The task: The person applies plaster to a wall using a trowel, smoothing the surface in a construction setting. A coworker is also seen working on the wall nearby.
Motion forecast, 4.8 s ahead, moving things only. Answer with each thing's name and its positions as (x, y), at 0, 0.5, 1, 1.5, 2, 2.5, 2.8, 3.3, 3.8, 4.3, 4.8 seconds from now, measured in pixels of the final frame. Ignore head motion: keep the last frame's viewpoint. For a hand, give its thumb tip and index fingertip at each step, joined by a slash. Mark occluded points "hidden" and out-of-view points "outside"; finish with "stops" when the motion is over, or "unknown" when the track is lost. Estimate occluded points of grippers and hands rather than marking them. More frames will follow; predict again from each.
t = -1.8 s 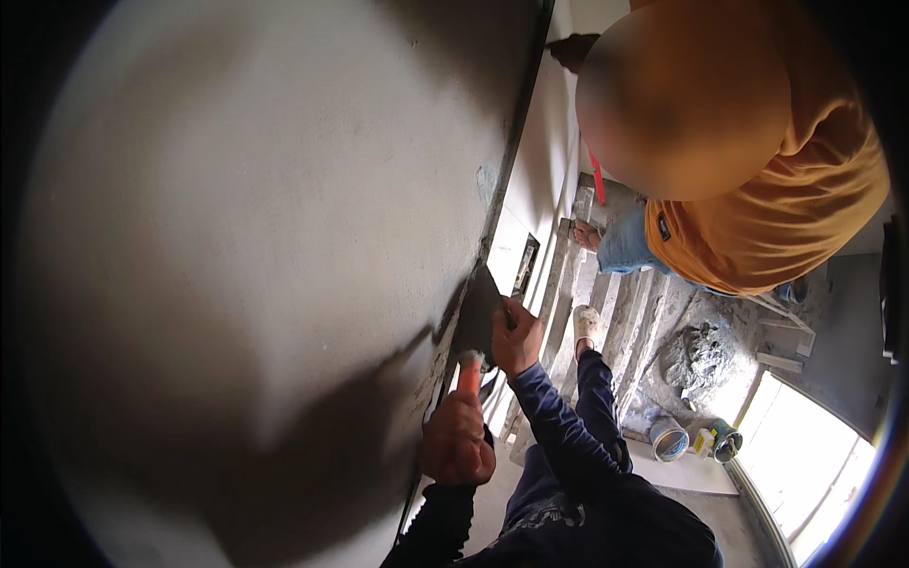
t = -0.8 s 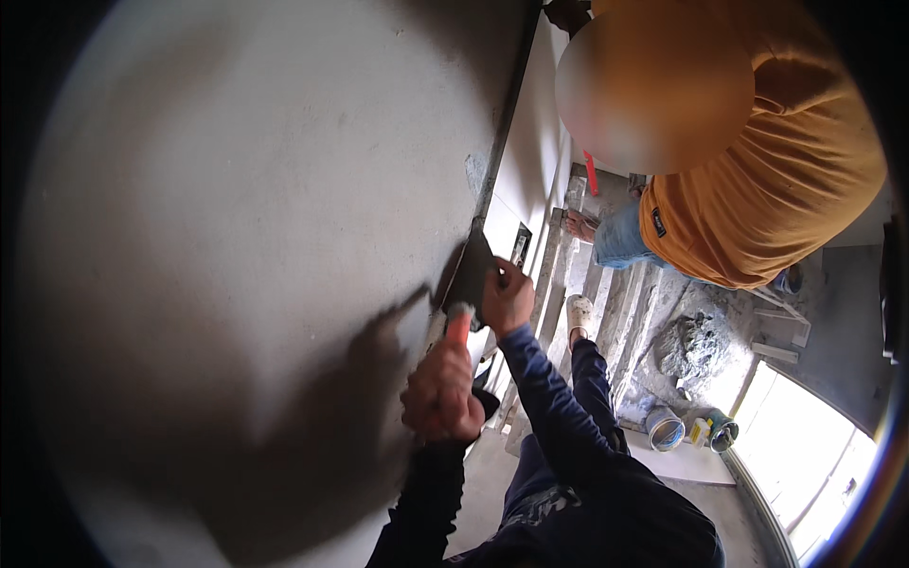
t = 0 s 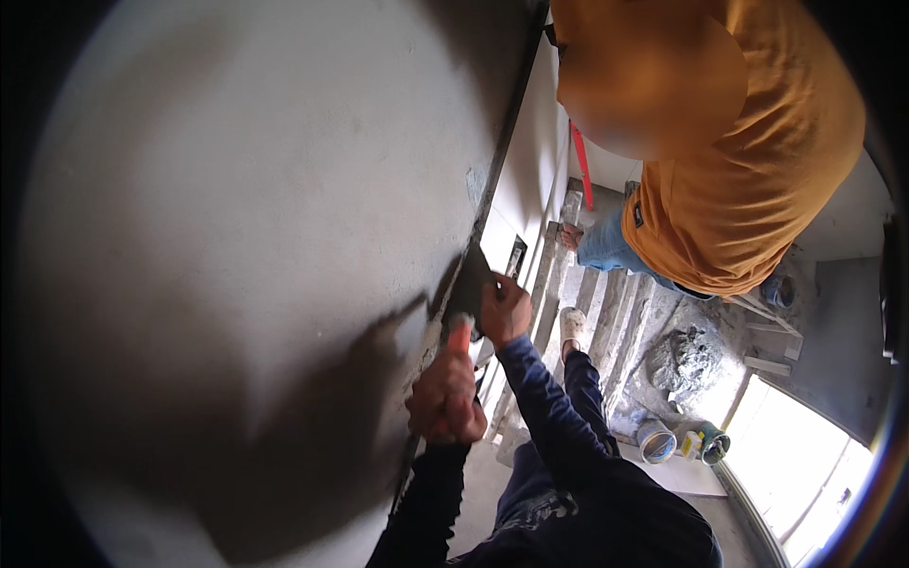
trowel with orange handle: (463, 312) (464, 288) (463, 296) (463, 302) (469, 280) (477, 269) (473, 279) (476, 272) (475, 268) (485, 241) (443, 394)
left hand: (454, 393)/(463, 397) (457, 358)/(459, 370) (448, 363)/(455, 374) (457, 370)/(463, 377) (474, 347)/(479, 354) (483, 342)/(489, 347) (482, 344)/(486, 353) (488, 344)/(489, 350) (487, 326)/(488, 340) (489, 297)/(493, 309) (438, 483)/(444, 485)
right hand: (490, 283)/(492, 275) (489, 261)/(492, 252) (490, 267)/(493, 257) (491, 268)/(492, 259) (490, 258)/(493, 251) (498, 243)/(502, 238) (495, 254)/(497, 248) (500, 242)/(504, 238) (498, 238)/(501, 232) (505, 222)/(508, 218) (469, 354)/(474, 346)

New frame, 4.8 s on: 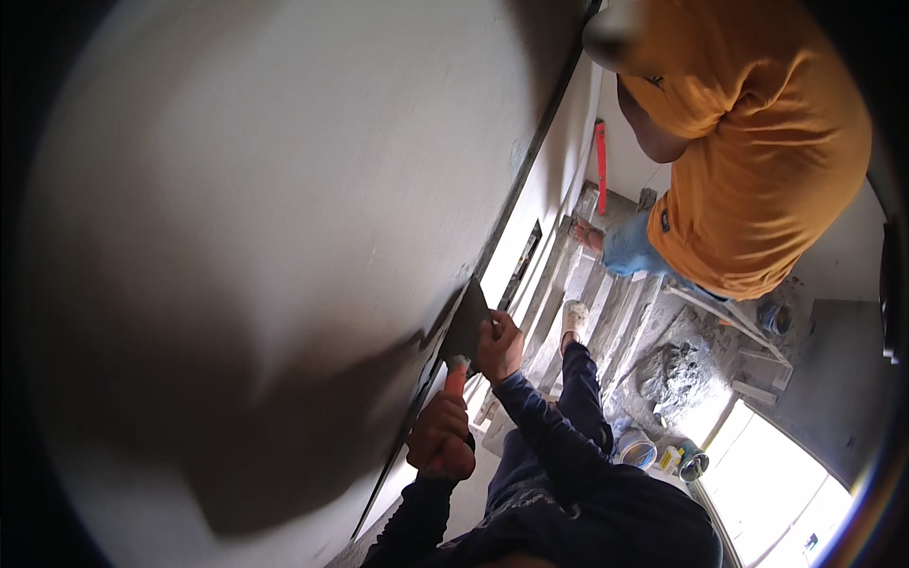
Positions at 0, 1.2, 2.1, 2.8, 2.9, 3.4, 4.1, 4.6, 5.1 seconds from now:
trowel with orange handle: (460, 352) (445, 362) (449, 376) (454, 376) (458, 362) (458, 369) (464, 351) (467, 341) (482, 364)
left hand: (456, 437)/(458, 443) (423, 444)/(429, 448) (438, 462)/(439, 464) (448, 456)/(448, 458) (447, 447)/(448, 452) (457, 457)/(459, 460) (461, 440)/(458, 443) (467, 435)/(463, 439) (486, 456)/(483, 462)
right hand: (485, 320)/(489, 313) (476, 334)/(480, 326) (479, 338)/(483, 328) (484, 334)/(488, 325) (485, 331)/(488, 322) (483, 332)/(488, 323) (490, 319)/(493, 312) (490, 314)/(493, 305) (507, 330)/(510, 321)

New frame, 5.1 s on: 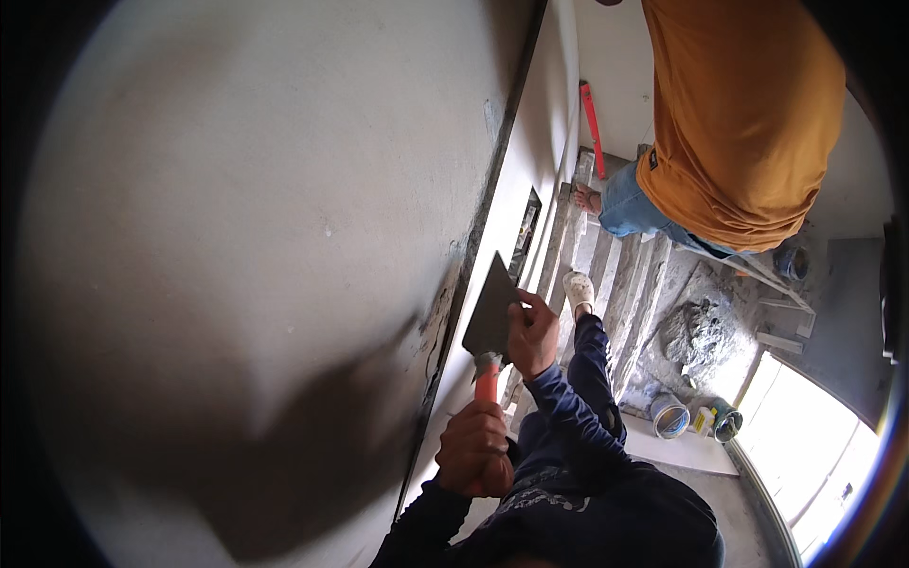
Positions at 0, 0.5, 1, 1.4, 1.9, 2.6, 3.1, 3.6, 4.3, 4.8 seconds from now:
trowel with orange handle: (489, 345) (473, 325) (477, 297) (478, 296) (473, 281) (485, 280) (483, 279) (482, 280) (486, 241) (484, 243)
left hand: (499, 446)/(497, 452) (478, 422)/(484, 423) (482, 391)/(483, 398) (491, 370)/(488, 381) (477, 369)/(480, 378) (498, 367)/(500, 375) (492, 358)/(492, 365) (487, 368)/(488, 372) (485, 331)/(486, 337) (491, 292)/(495, 304)
right hand: (515, 305)/(517, 295) (499, 293)/(500, 283) (500, 268)/(503, 259) (500, 261)/(504, 255) (500, 255)/(502, 249) (509, 245)/(510, 240) (503, 238)/(505, 235) (504, 247)/(506, 242) (507, 220)/(510, 217) (510, 211)/(512, 209)

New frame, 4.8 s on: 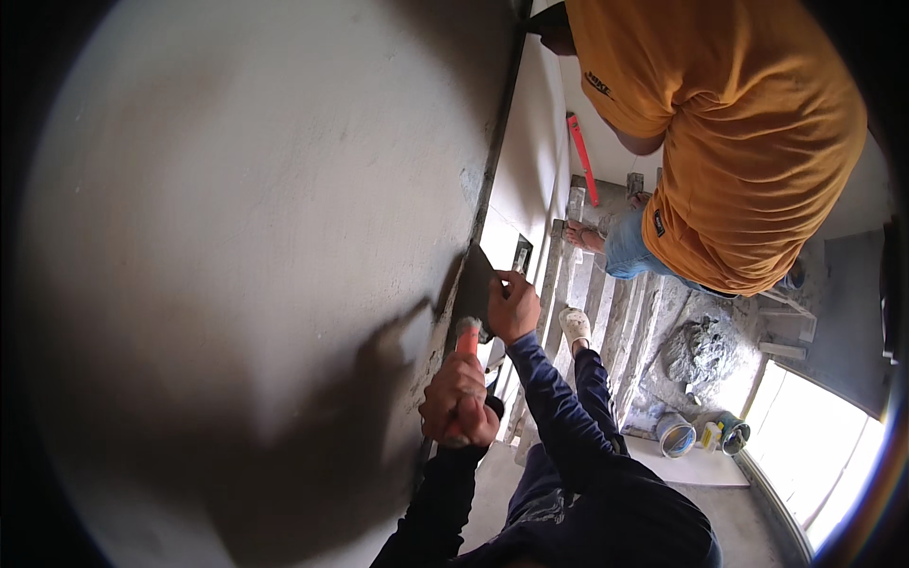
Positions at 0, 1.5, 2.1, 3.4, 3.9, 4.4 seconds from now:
trowel with orange handle: (469, 315) (475, 268) (479, 281) (460, 355) (445, 396) (451, 378)
left hand: (472, 381)/(477, 388) (475, 319)/(482, 334) (496, 350)/(494, 360) (446, 446)/(452, 454) (417, 475)/(427, 477) (429, 468)/(436, 471)
right hand: (496, 272)/(498, 269) (503, 237)/(506, 236) (501, 248)/(503, 247) (489, 319)/(492, 312) (477, 344)/(479, 336) (485, 339)/(486, 332)

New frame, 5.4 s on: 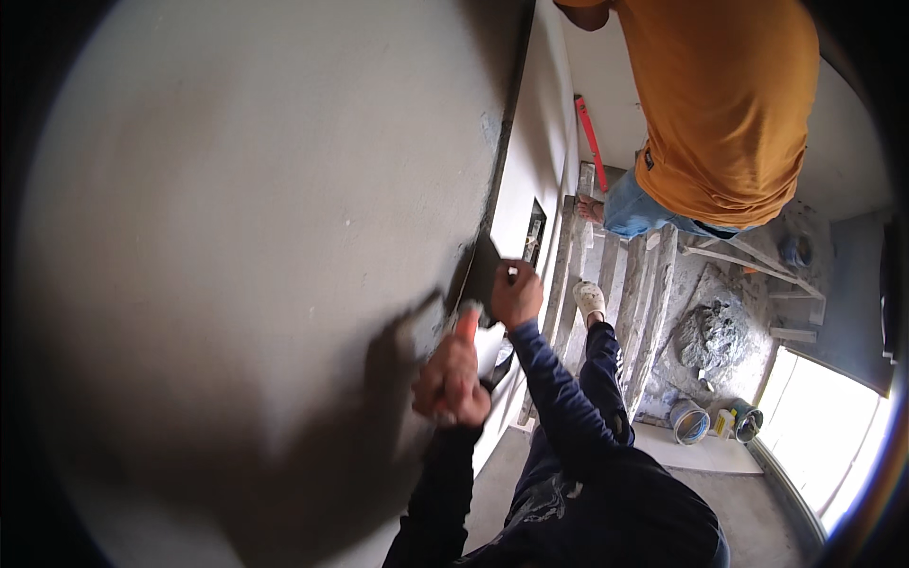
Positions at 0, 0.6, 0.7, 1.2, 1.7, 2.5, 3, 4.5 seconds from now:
trowel with orange handle: (473, 300) (470, 350) (470, 328) (472, 338) (472, 346) (478, 422) (482, 428) (520, 424)
left hand: (460, 380)/(468, 383) (471, 407)/(473, 416) (470, 406)/(476, 416) (474, 414)/(476, 421) (460, 426)/(468, 435) (464, 462)/(473, 479) (478, 463)/(480, 476) (574, 484)/(563, 499)
right hand: (501, 271)/(504, 269) (497, 296)/(499, 293) (496, 299)/(497, 294) (496, 299)/(499, 294) (493, 317)/(493, 312) (531, 196)/(511, 172) (515, 246)/(499, 222) (592, 411)/(590, 362)

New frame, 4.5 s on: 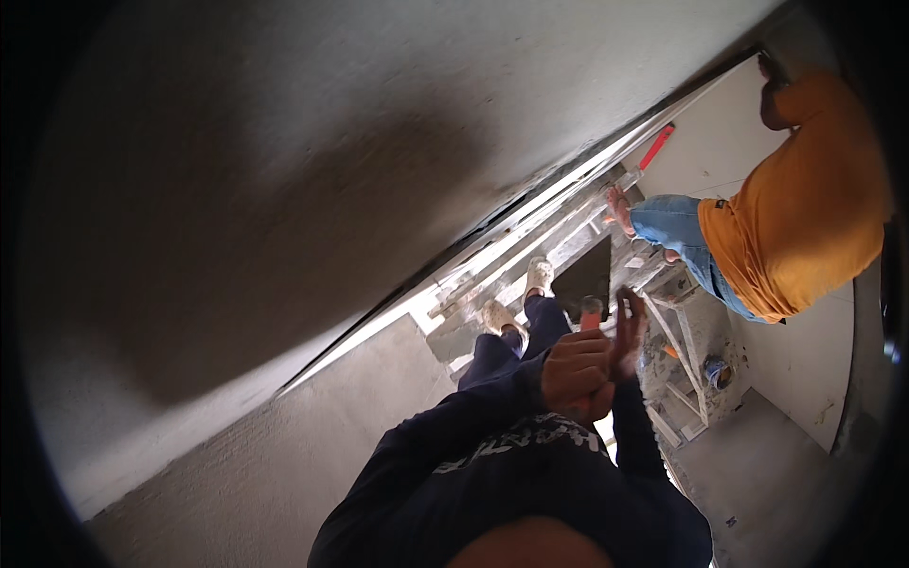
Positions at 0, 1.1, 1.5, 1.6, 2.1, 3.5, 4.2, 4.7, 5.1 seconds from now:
trowel with orange handle: (589, 295) (567, 256) (552, 235) (549, 231) (524, 226) (538, 217) (548, 205) (556, 214) (550, 201)
left hand: (605, 375)/(587, 386) (592, 320)/(586, 329) (580, 321)/(572, 327) (565, 323)/(556, 326) (501, 303)/(484, 308) (526, 297)/(512, 300) (546, 285)/(531, 288) (554, 298)/(528, 300) (552, 271)/(531, 275)
right hand: (586, 333)/(618, 293) (573, 246)/(569, 238) (552, 226)/(559, 211) (551, 224)/(560, 208) (537, 222)/(554, 204) (548, 213)/(562, 202) (556, 208)/(567, 197) (562, 220)/(571, 206) (555, 207)/(564, 193)

